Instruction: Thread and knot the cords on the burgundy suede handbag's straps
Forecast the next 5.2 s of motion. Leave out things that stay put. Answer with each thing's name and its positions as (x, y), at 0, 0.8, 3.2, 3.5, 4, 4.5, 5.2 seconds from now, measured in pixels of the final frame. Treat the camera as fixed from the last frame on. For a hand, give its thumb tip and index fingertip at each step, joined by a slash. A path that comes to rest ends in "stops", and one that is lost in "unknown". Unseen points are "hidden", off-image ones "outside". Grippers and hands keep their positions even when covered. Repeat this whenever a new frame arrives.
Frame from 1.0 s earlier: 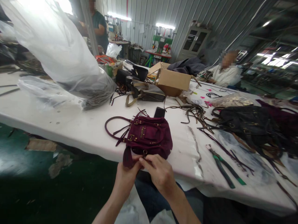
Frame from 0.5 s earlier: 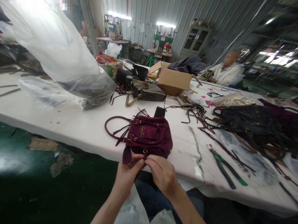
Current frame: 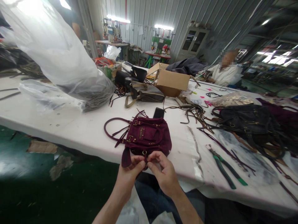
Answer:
thin burgundy cord: (146, 163) (143, 163) (149, 163) (145, 168) (145, 169) (143, 166) (139, 172)
right hand: (149, 162)/(150, 160) (145, 160)/(146, 158) (152, 178)/(148, 177) (158, 187)/(153, 189) (153, 185)/(147, 184) (147, 170)/(144, 155) (142, 162)/(140, 158)

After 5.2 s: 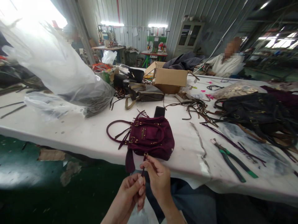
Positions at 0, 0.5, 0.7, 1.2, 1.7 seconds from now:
left hand: (144, 176)/(142, 185) (143, 180)/(143, 190) (143, 184)/(140, 188) unknown

